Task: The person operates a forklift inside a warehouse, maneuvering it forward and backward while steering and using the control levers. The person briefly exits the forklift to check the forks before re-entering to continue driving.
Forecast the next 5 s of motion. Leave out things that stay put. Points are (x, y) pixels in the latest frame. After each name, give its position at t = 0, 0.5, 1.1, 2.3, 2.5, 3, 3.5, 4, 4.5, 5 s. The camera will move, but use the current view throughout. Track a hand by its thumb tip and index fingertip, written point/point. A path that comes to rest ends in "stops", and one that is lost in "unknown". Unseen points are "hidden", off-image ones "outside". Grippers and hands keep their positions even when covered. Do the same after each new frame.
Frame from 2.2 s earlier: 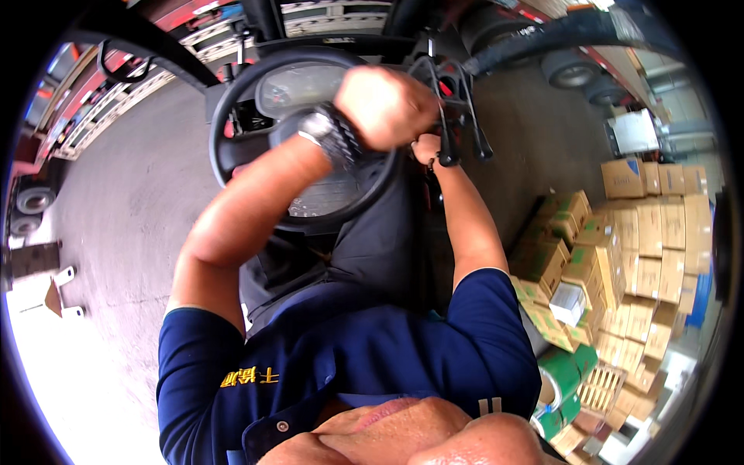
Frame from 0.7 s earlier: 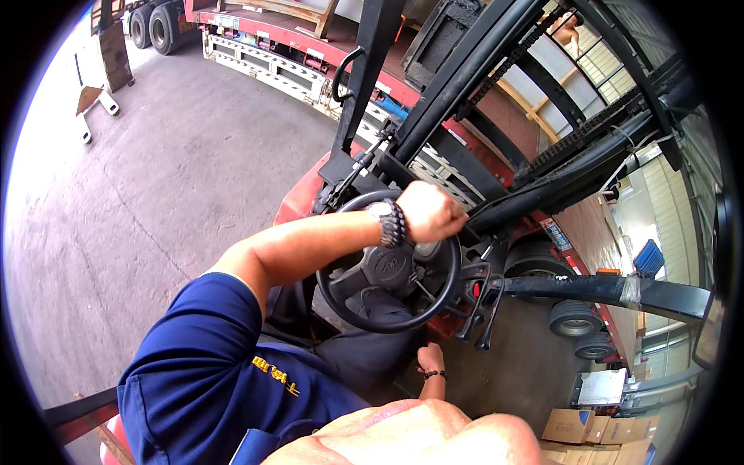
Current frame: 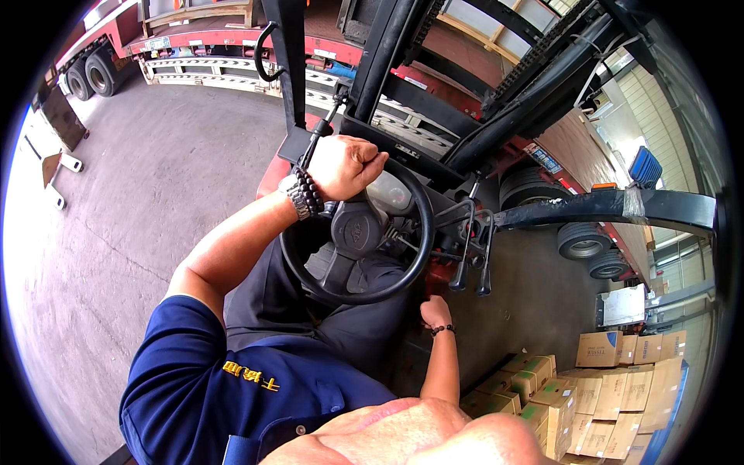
black steering wheel: (357, 229) (357, 230) (359, 232) (370, 231) (367, 235) (369, 235) (372, 234) (358, 225) (366, 221) (359, 220)
left hand: (386, 156)/(359, 165) (387, 159)/(360, 167) (390, 160)/(365, 168) (451, 272)/(442, 269) (359, 320)/(349, 313) (449, 264)/(446, 260) (375, 322)/(360, 315) (312, 220)/(302, 226) (411, 151)/(396, 157) (385, 154)/(361, 158)

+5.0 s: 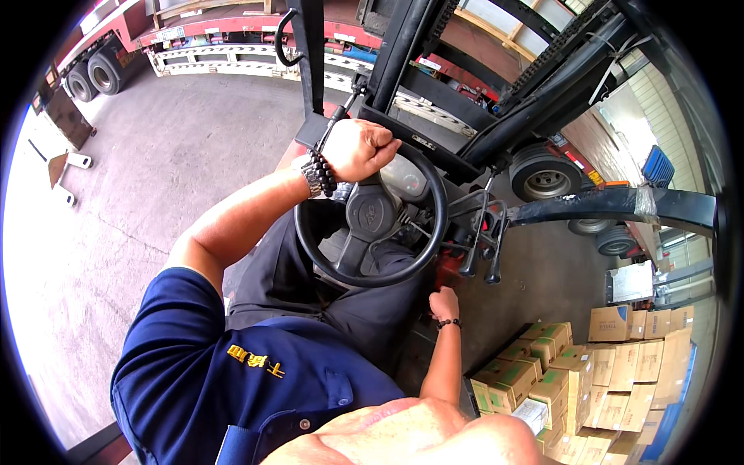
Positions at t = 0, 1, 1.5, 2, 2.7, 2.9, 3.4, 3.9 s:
black steering wheel: (371, 212) (371, 214) (367, 214) (370, 215) (373, 218) (375, 219) (372, 218) (254, 242)
short gear lever with round knob: (442, 300) (440, 302) (439, 302) (440, 304) (440, 308) (441, 309) (438, 313) (378, 347)
left hand: (398, 146)/(373, 150) (393, 147)/(370, 151) (391, 146)/(362, 151) (395, 148)/(368, 152) (401, 151)/(375, 156) (405, 152)/(379, 157) (404, 151)/(377, 156) (304, 172)/(282, 175)
right hand: (437, 297)/(434, 293) (435, 299)/(432, 296) (434, 299)/(431, 297) (435, 302)/(431, 299) (436, 305)/(433, 301) (437, 307)/(433, 303) (433, 311)/(430, 307) (377, 342)/(377, 338)

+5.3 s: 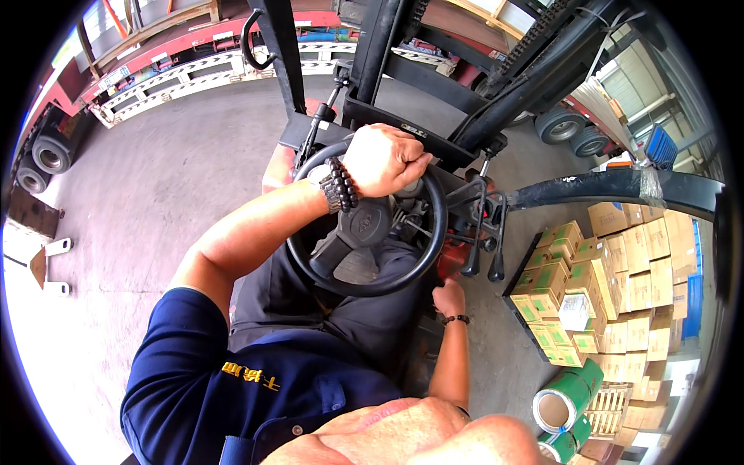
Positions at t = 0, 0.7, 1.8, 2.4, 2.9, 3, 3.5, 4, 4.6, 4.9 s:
black steering wheel: (366, 219) (364, 217) (346, 210) (355, 218) (353, 216) (352, 216) (350, 216) (350, 215) (357, 210) (358, 212)
short gear lever with round knob: (446, 294) hidden (445, 311) stops
black lift control lever: (471, 263) (475, 251) (487, 219) (495, 220) (493, 219) (493, 219) (491, 219) (490, 220) (471, 266) (471, 266)
black tilt control lever: (496, 267) (496, 267) hidden hidden hidden hidden hidden hidden (521, 236) (523, 222)
right hand: (441, 289)/(440, 285) (465, 241)/(468, 246) (482, 203)/(483, 207) (491, 205)/(491, 209) (489, 203)/(488, 210) (488, 204)/(488, 210) (485, 203)/(485, 208) (483, 207)/(484, 212) (525, 225)/(523, 220) (530, 209)/(527, 206)

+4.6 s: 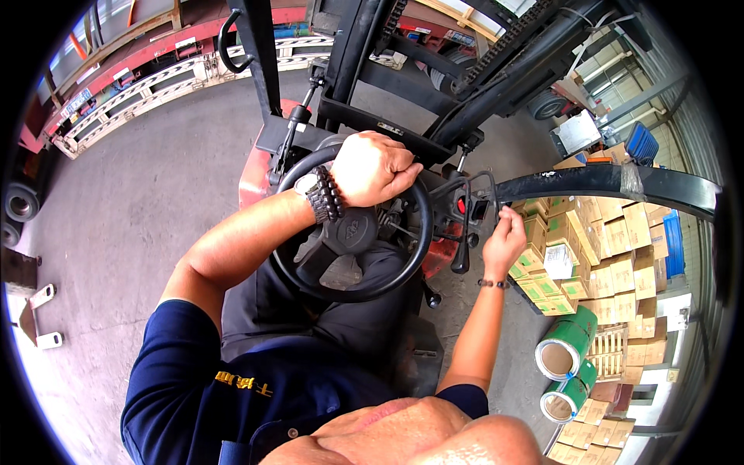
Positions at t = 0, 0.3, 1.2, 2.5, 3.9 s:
black steering wheel: (352, 224) (353, 226) hidden (359, 227) (403, 227)
black lift control lever: (462, 258) (462, 258) (462, 258) (442, 284) (459, 268)
black tilt control lever: (501, 224) (502, 211) (501, 211) (482, 265) (514, 263)
right hand: (506, 216)/(503, 211) (509, 200)/(505, 197) (506, 200)/(502, 199) (427, 278)/(428, 279) (516, 252)/(515, 243)

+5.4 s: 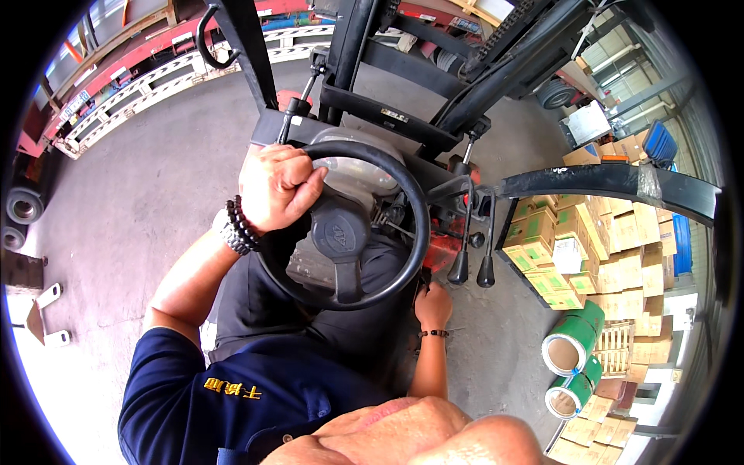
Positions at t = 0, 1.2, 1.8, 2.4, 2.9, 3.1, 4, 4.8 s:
black steering wheel: (341, 226) (329, 228) (322, 206) (304, 209) (325, 215) (333, 214) (332, 210) (316, 253)
short gear lever with round knob: (428, 293) (426, 294) (423, 297) (423, 297) (410, 300) (410, 300) hidden hidden
black lift control lever: (459, 269) (459, 269) (459, 269) (459, 269) (459, 269) (459, 269) (458, 252) (444, 275)
black tilt control lever: (486, 272) (486, 272) (486, 272) (486, 272) (484, 257) (512, 222) (475, 294) (475, 294)
left hand: (321, 172)/(294, 185) (444, 255)/(431, 247) (348, 159)/(325, 159) (298, 196)/(274, 196) (426, 197)/(412, 193) (433, 199)/(413, 194) (396, 139)/(373, 140) (352, 192)/(328, 194)
right hand: (423, 287)/(427, 291) (424, 289)/(426, 294) (419, 290)/(422, 294) (420, 291)/(422, 294) (506, 248)/(492, 229) (530, 206)/(509, 205) (438, 239)/(442, 236) (426, 270)/(427, 269)

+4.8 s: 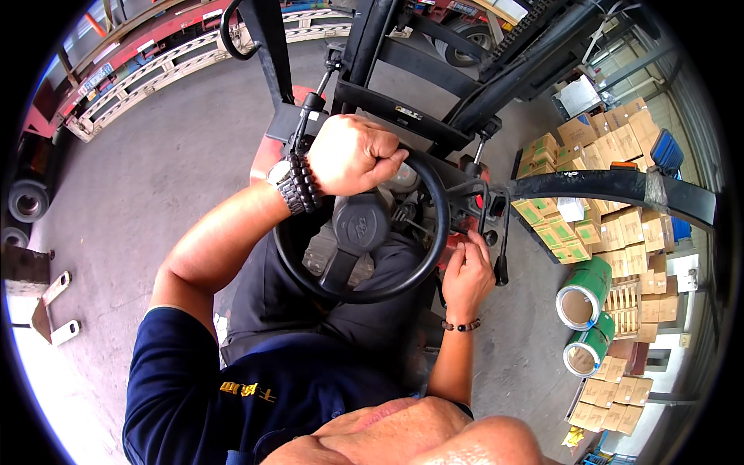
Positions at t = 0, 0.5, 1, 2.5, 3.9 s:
black steering wheel: (362, 219) (355, 239) (366, 229) (385, 226) (382, 240)
short gear lever with round knob: hidden hidden hidden (465, 302) (480, 251)
black lift control lever: (474, 252) (463, 274) (469, 273) stops
left hand: (401, 154)/(375, 157) (426, 183)/(399, 182) (430, 323)/(421, 315) (407, 333)/(394, 330) (434, 163)/(404, 170)
right hand: (462, 243)/(462, 243) (452, 268)/(450, 267) (453, 266)/(454, 265) (468, 280)/(460, 285) (474, 226)/(480, 232)

